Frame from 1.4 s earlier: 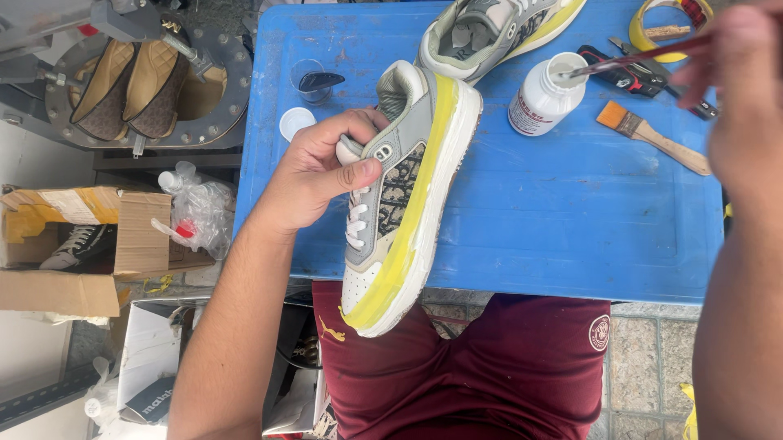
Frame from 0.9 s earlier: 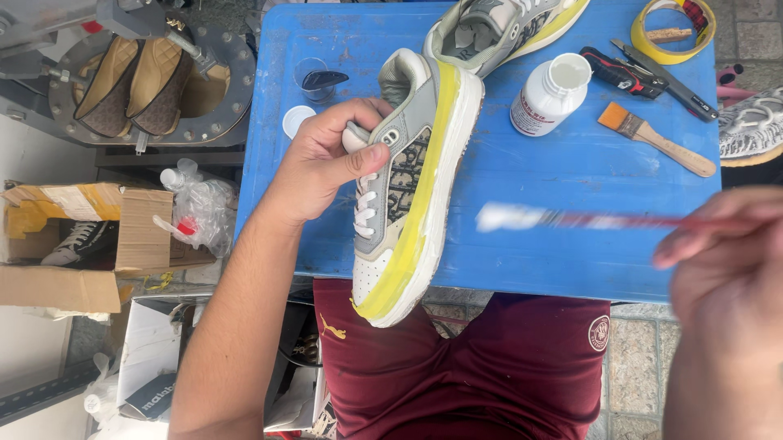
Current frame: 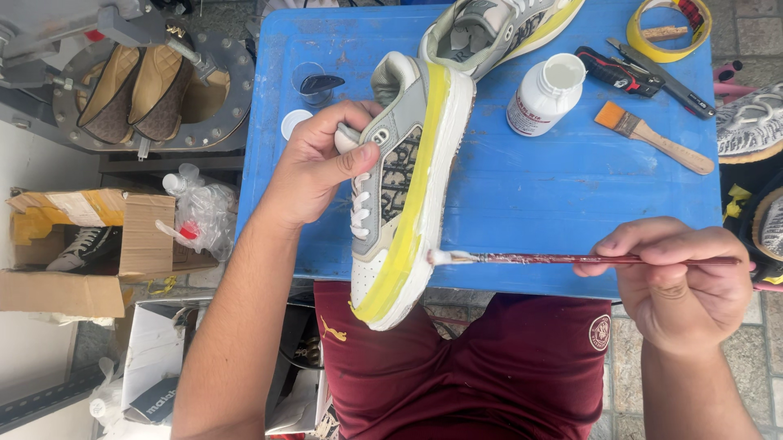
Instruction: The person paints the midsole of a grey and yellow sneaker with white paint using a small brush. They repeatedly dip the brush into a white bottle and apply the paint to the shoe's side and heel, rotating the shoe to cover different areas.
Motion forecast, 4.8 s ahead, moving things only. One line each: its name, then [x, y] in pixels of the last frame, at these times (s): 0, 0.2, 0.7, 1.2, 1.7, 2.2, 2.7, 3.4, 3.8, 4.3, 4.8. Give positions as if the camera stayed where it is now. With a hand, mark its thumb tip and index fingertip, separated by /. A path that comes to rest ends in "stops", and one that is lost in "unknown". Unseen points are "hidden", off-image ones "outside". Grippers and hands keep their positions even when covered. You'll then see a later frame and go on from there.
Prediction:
grey sneaker with yellow tape: [406, 191] [406, 197] [396, 233] [382, 239] [374, 229] [361, 236] [383, 214] [397, 225] [381, 223] [369, 232] [355, 238]
thin red-handled paintbrush: [585, 259] [590, 241] [618, 159] [709, 78] [605, 35] [683, 56] [613, 216] [613, 235] [582, 221] [592, 219] [602, 222]
left hand: [377, 152]/[373, 142] [371, 166]/[367, 165] [358, 227]/[355, 211] [359, 254]/[355, 237] [371, 266]/[396, 256] [444, 257]/[433, 214] [419, 208]/[398, 201] [426, 224]/[406, 217] [403, 229]/[390, 216] [392, 289]/[381, 264] [402, 294]/[399, 277]
right hand: [666, 272]/[644, 258] [693, 254]/[674, 239] [702, 174]/[688, 176] outside/[765, 104] [605, 27]/[615, 36] [747, 70]/[714, 76] [709, 228]/[684, 226] [681, 247]/[683, 235] [657, 224]/[647, 224] [676, 218]/[657, 221] [686, 218]/[663, 222]

